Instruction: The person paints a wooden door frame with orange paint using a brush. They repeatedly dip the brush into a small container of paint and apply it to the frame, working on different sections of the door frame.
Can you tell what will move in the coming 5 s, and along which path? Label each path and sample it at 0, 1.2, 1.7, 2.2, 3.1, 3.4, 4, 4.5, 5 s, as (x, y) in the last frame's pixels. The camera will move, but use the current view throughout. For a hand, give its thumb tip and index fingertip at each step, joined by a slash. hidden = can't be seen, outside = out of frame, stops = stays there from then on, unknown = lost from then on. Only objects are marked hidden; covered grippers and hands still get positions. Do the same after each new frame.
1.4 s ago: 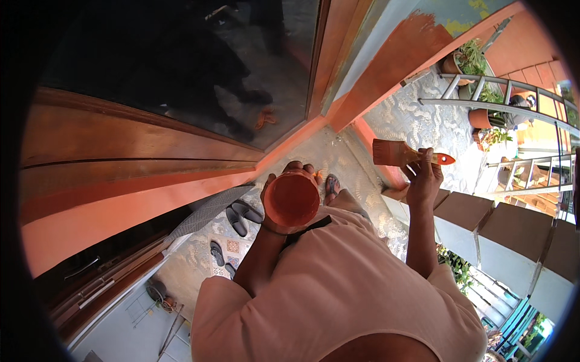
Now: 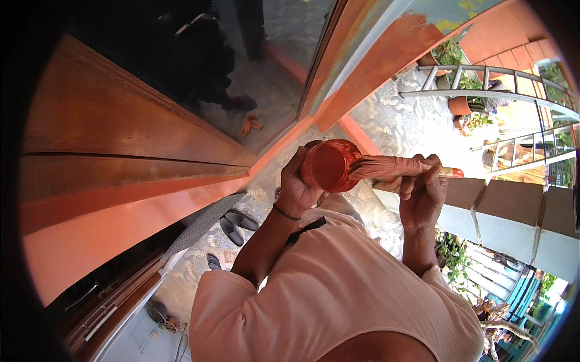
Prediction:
small plastic cup of orange paint: (331, 166) (313, 159) (309, 163) (302, 165) (300, 164) (301, 170) (292, 171) stops
paintbrush with orange-tipped handle: (403, 167) outside (478, 10) (410, 48) (494, 1) (421, 17) outside (420, 24) (425, 22)
left hand: (296, 144)/(321, 138) (283, 143)/(302, 136) (279, 149)/(303, 142) (274, 151)/(297, 143) (277, 154)/(304, 143) (278, 159)/(303, 148) (269, 163)/(293, 150) (271, 169)/(294, 151) (270, 169)/(294, 152)
right hand: (437, 166)/(426, 165) (474, 8)/outside (469, 8)/(475, 9) (406, 60)/(409, 56) outside (416, 31)/(417, 27) outside (413, 28)/(419, 21) (422, 22)/(426, 19)

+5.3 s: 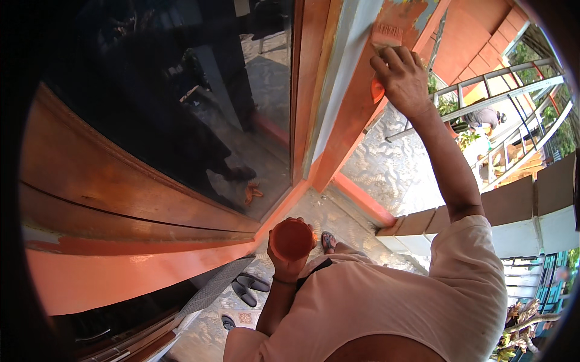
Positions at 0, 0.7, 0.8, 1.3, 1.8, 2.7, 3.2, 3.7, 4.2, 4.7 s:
small plastic cup of orange paint: (292, 239) (287, 239) (286, 240) (282, 236) (280, 237) (285, 234) (292, 234) (286, 237) (289, 241) (278, 247)
paintbrush with orange-tipped handle: (383, 56) outside outside (400, 47) (450, 0) outside outside (440, 12) outside (389, 4)
left hand: (269, 232)/(291, 221) (266, 231)/(286, 219) (266, 233)/(286, 221) (262, 229)/(282, 217) (261, 231)/(281, 218) (265, 228)/(286, 214) (274, 228)/(293, 214) (268, 234)/(287, 218) (269, 234)/(290, 223) (258, 240)/(277, 228)
right hand: (377, 73)/(375, 65) outside outside (396, 60)/(395, 55) (445, 0)/outside outside (449, 1)/outside (434, 14)/(434, 9) outside (382, 16)/(383, 10)

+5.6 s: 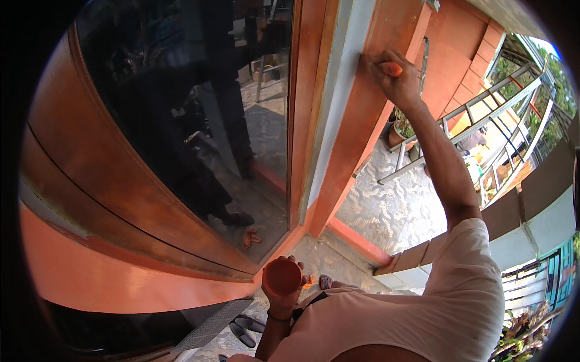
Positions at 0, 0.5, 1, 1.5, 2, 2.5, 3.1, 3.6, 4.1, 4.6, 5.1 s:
small plastic cup of orange paint: (282, 277) (292, 276) (286, 278) (283, 277) (290, 272) (280, 275) (287, 275) (284, 275) (285, 278) (287, 278) (321, 261)
paintbrush with orange-tipped handle: (381, 65) (365, 100) (364, 104) (363, 109) (363, 126) (356, 167) (366, 149) (346, 139) (358, 204) (363, 249) (383, 211)
left hand: (264, 270)/(283, 260) (272, 269)/(291, 258) (268, 270)/(286, 260) (264, 271)/(283, 260) (271, 266)/(291, 256) (266, 267)/(285, 257) (272, 265)/(292, 255) (271, 266)/(288, 254) (272, 271)/(289, 259) (279, 265)/(294, 256) (312, 250)/(327, 238)
right hand: (374, 63)/(379, 62) (362, 112)/(360, 109) outside (366, 113)/(361, 107) (363, 140)/(362, 137) (354, 170)/(353, 165) (367, 146)/(366, 140) (344, 140)/(344, 132) unknown

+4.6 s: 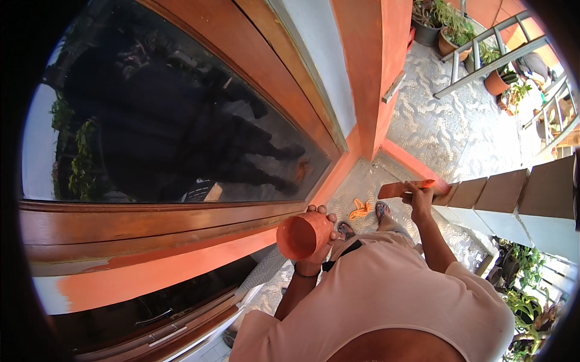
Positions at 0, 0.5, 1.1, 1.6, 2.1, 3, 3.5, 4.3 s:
small plastic cup of orange paint: (303, 235) (336, 219) (340, 205) (338, 204) (338, 197) (341, 206) (339, 207) (336, 203)
paintbrush with orange-tipped handle: (405, 188) (421, 148) (429, 183) (390, 213) (380, 214) (364, 226) (366, 225) (386, 207)
left hand: (294, 222)/(311, 210) (325, 205)/(345, 188) (308, 193)/(333, 183) (307, 190)/(327, 182) (302, 186)/(321, 174) (305, 192)/(321, 177) stops
right hand: (406, 179)/(406, 182) (436, 136)/(425, 142) (452, 176)/(444, 164) (415, 212)/(410, 198) (381, 225)/(396, 208) (355, 228)/(365, 218) (352, 225)/(361, 217) (397, 205)/(402, 198)

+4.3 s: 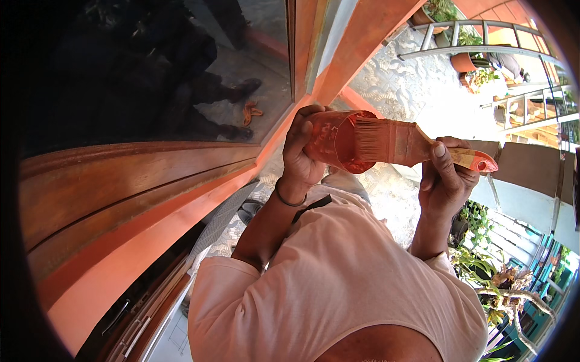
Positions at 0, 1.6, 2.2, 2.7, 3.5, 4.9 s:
small plastic cup of orange paint: (342, 140) (341, 157) (335, 131) (351, 129) (360, 127) (352, 130)
paintbrush with orange-tipped handle: (423, 148) (389, 132) (383, 119) (349, 114) (321, 104) (321, 98)
left hand: (305, 122)/(319, 108) (328, 138)/(347, 138) (325, 119)/(337, 120) (340, 122)/(350, 122) (346, 123)/(355, 122) (347, 121)/(351, 123)
right hand: (439, 147)/(442, 141) (410, 134)/(401, 131) (389, 126)/(390, 121) (349, 117)/(355, 114) (317, 103)/(323, 103) (319, 100)/(322, 96)

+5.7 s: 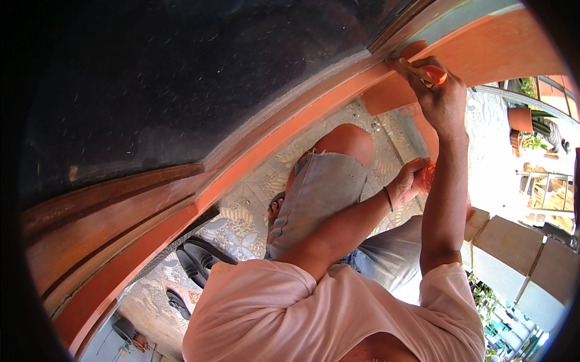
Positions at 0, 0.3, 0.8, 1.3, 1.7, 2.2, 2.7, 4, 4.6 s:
paintbrush with orange-tipped handle: (417, 71) (415, 70) (415, 69) (428, 70) (449, 68) (420, 73) (415, 70) (431, 67) (462, 57)
right hand: (404, 67)/(417, 69) (403, 68)/(415, 63) (403, 67)/(414, 64) (419, 68)/(429, 66) (437, 62)/(450, 60) (411, 74)/(422, 74) (408, 72)/(415, 68) (417, 63)/(429, 63) (448, 49)/(457, 44)

